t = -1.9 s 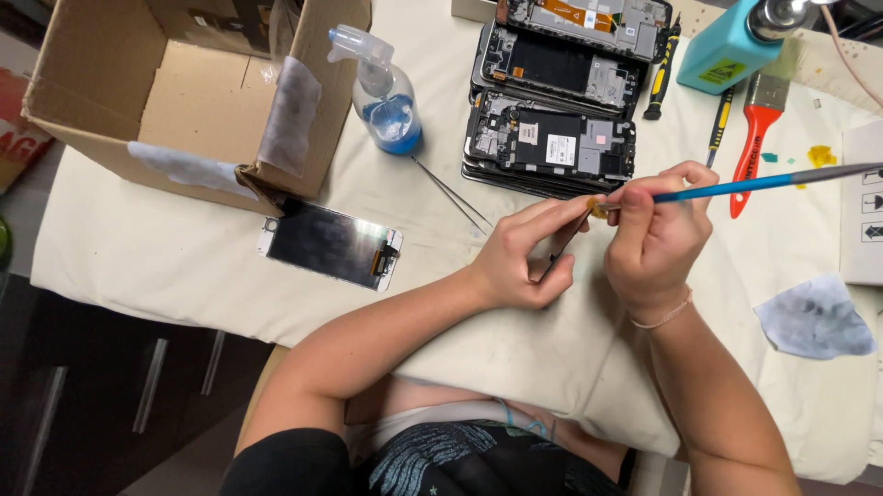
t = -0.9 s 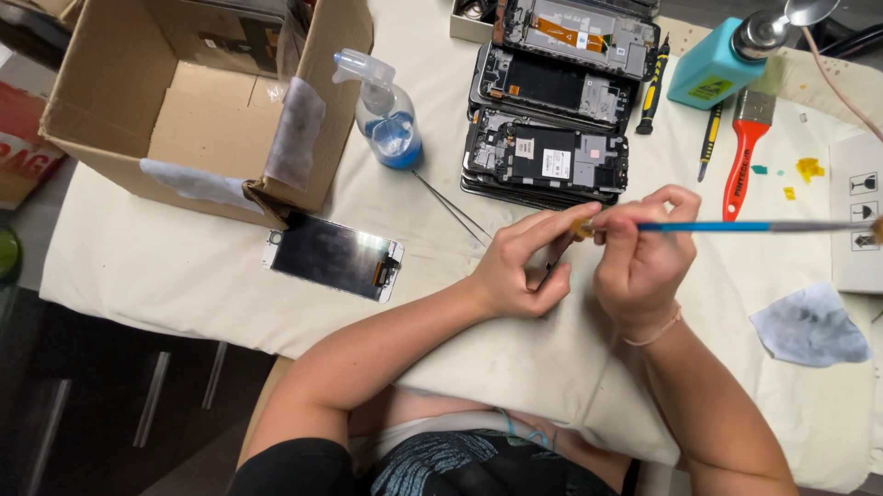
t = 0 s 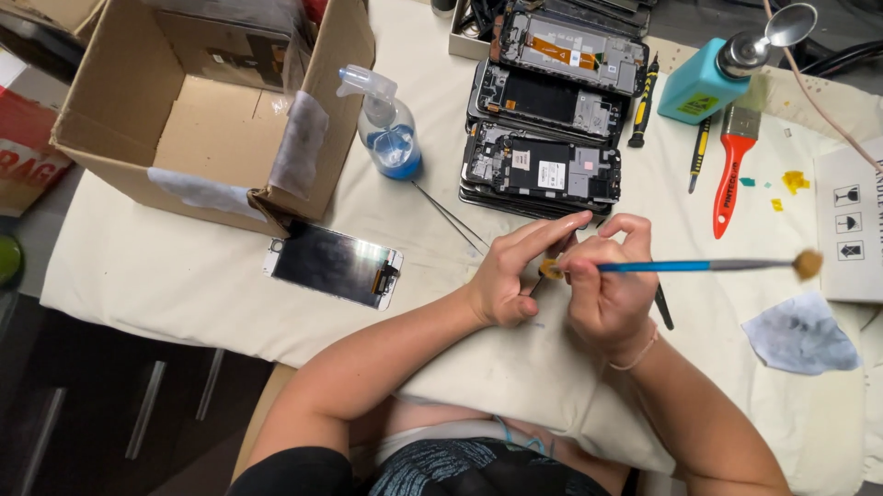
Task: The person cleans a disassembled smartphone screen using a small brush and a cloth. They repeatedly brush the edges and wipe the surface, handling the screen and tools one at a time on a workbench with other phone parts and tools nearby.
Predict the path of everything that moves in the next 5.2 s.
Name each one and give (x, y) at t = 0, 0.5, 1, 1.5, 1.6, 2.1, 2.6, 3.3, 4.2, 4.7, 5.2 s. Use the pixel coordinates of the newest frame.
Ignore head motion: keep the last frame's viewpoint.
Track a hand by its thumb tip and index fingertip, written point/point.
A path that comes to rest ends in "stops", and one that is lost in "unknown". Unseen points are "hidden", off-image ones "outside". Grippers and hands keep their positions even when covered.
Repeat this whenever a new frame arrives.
blue double-ended small brush: (683, 266) (655, 290) (642, 265) (684, 253) (672, 269) (696, 235) (717, 218) (662, 244) (635, 290) (641, 293) (638, 301)
left hand: (527, 321)/(583, 212) (523, 310)/(580, 211) (529, 312)/(582, 214) (532, 318)/(580, 215) (530, 313)/(579, 215) (534, 316)/(585, 213) (535, 317)/(580, 217) (531, 301)/(576, 218) (532, 303)/(578, 216) (530, 315)/(581, 214) (529, 312)/(578, 211)
right hand: (577, 257)/(565, 272) (549, 281)/(545, 287) (566, 265)/(554, 271) (569, 257)/(556, 270) (554, 269)/(546, 284) (575, 245)/(566, 261) (602, 217)/(580, 235) (603, 232)/(579, 244) (576, 266)/(555, 277) (558, 279)/(543, 291) (555, 282)/(541, 291)

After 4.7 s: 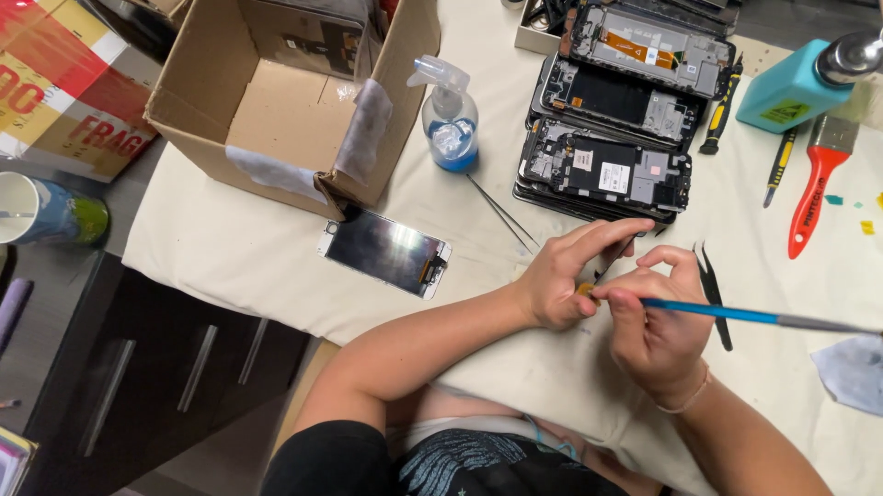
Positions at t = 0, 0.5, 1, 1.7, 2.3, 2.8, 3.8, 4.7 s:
thin phone display panel with silver back: (607, 263) (606, 261) (609, 260) (597, 265) (604, 284) (614, 278) (612, 265) (614, 266)
blue double-ended small brush: (745, 316) (734, 322) (791, 267) (745, 310) stops
stained pale blue cleaning cloth: (851, 373) (851, 373) (851, 373) (853, 362) (655, 249) (635, 245) (592, 286) (591, 287)
left hand: (583, 322)/(644, 222) (582, 318)/(641, 218) (587, 304)/(642, 221) (564, 304)/(628, 212) (584, 313)/(638, 224) (585, 320)/(635, 210) (566, 320)/(649, 235) (559, 316)/(649, 234)
right hand: (615, 287)/(597, 298) (611, 290)/(594, 298) (680, 229)/(649, 236) (869, 361)/(867, 371) (661, 240)/(663, 235) (652, 262)/(645, 237) (597, 300)/(581, 292) (600, 304)/(582, 293)

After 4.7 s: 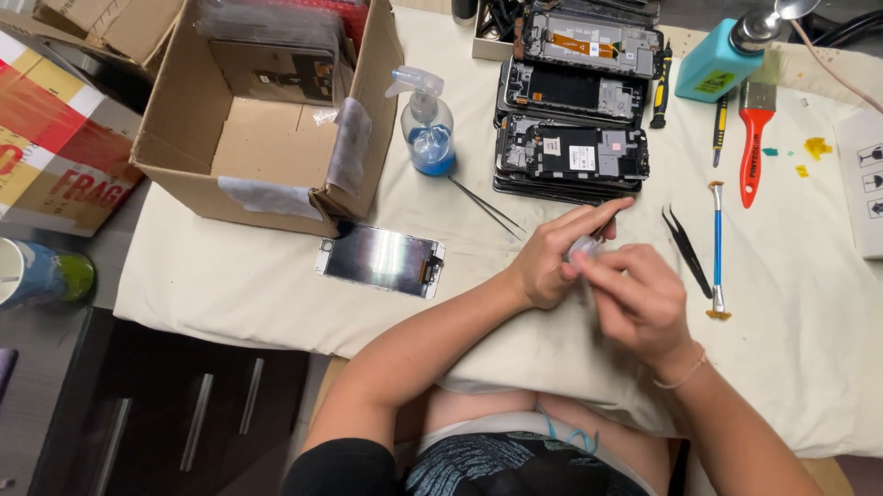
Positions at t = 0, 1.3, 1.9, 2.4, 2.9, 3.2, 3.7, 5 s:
thin phone display panel with silver back: (600, 230) (622, 241) (612, 226) (627, 219) (621, 220) (626, 217) (622, 220) (622, 230)
blue double-ended small brush: (717, 251) (728, 231) (841, 210) (772, 160) (771, 190) (755, 190) (760, 179) (682, 240)
stained pale blue cleaning cloth: (584, 249) hidden (755, 269) stops
left hand: (559, 282)/(624, 199) (583, 272)/(626, 227) (589, 250)/(611, 206) (593, 252)/(621, 219) (595, 247)/(624, 220) (595, 245)/(626, 218) (598, 245)/(627, 217) (593, 256)/(612, 220)
right hand: (593, 268)/(576, 259) (736, 253)/(727, 265) (830, 223)/(811, 231) (723, 179)/(729, 176) (665, 194)/(658, 204) (659, 190)/(659, 211) (666, 184)/(661, 201) (594, 238)/(594, 252)

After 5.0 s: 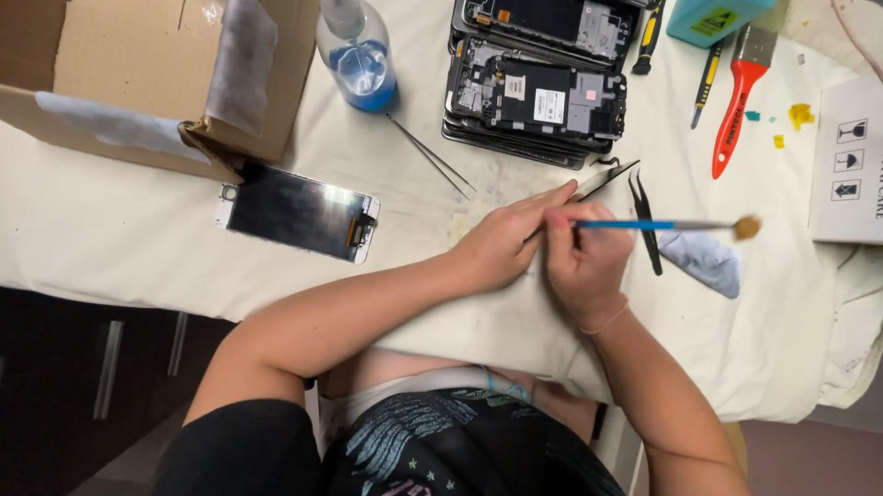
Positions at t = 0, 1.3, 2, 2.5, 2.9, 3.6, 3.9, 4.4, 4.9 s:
blue double-ended small brush: (651, 225) (619, 250) (608, 262) (646, 229) (701, 178) (760, 137) (735, 138) (701, 171) (677, 186)
right hand: (554, 206)/(551, 221) (534, 226)/(534, 234) (523, 230)/(527, 234) (553, 207)/(554, 212) (595, 170)/(595, 182) (654, 133)/(641, 148) (640, 138)/(632, 157) (605, 159)/(602, 175) (585, 178)/(584, 199)

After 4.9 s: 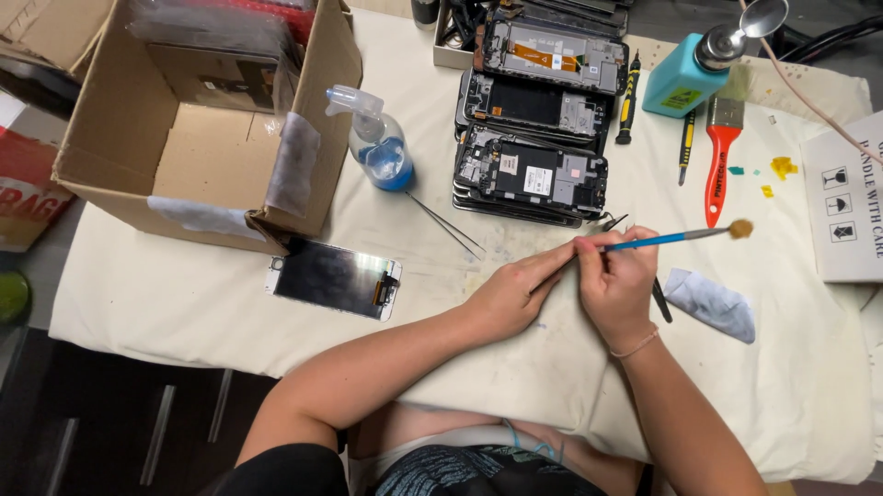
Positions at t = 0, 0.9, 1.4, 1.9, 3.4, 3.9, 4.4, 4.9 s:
thin phone display panel with silver back: (570, 259) (586, 245) (583, 245) (586, 245) (578, 246) (575, 251) (566, 257) (590, 238)
blue double-ended small brush: (662, 238) (598, 307) (599, 295) (607, 285) (721, 177) (716, 186) (666, 219) (623, 255)
left hand: (556, 272)/(583, 242) (558, 288)/(566, 219) (557, 286)/(571, 227) (557, 274)/(584, 240) (556, 267)/(585, 233) (555, 269)/(587, 237) (554, 269)/(586, 238) (558, 269)/(583, 243)
right hand: (579, 236)/(581, 254) (530, 277)/(535, 286) (523, 281)/(530, 277) (543, 272)/(552, 271) (625, 197)/(634, 202) (623, 205)/(634, 210) (582, 233)/(594, 240) (554, 255)/(565, 269)

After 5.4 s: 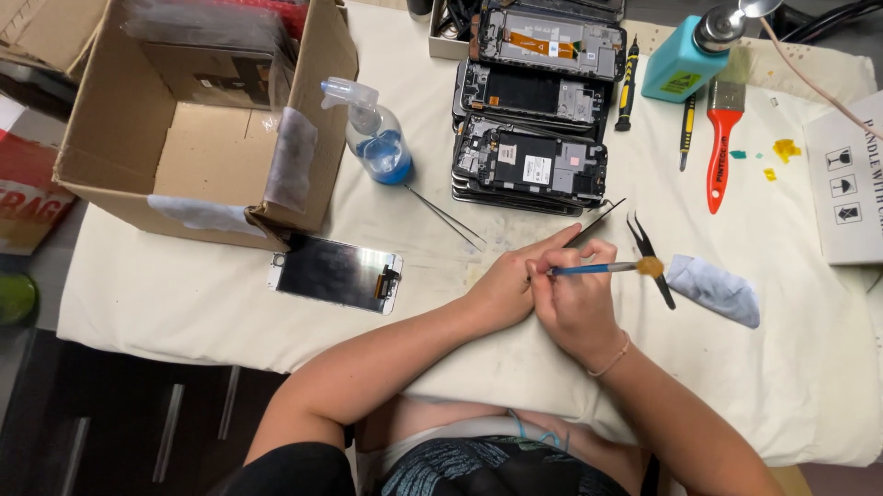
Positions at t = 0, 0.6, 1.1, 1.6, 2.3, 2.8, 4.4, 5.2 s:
thin phone display panel with silver back: (582, 233) (595, 218) (572, 235) (576, 241) (575, 241) (570, 244) (560, 240) (551, 246)
blue double-ended small brush: (595, 269) (625, 243) (742, 281) (736, 281) (739, 246) stops
stained pale blue cleaning cloth: (713, 289) (713, 289) (713, 289) (713, 289) (661, 216) (615, 217) (554, 486) hidden
left hand: (556, 264)/(578, 232) (557, 259)/(577, 230) (552, 264)/(569, 225) (554, 267)/(572, 230) (553, 267)/(572, 229) (555, 264)/(578, 227) (508, 214)/(547, 246) (543, 308)/(564, 207)
right hand: (534, 264)/(542, 273) (558, 238)/(567, 244) (778, 292)/(852, 243) (786, 244)/(797, 249) (658, 189)/(681, 193) (622, 202)/(626, 186) (576, 466)/(558, 450) unknown

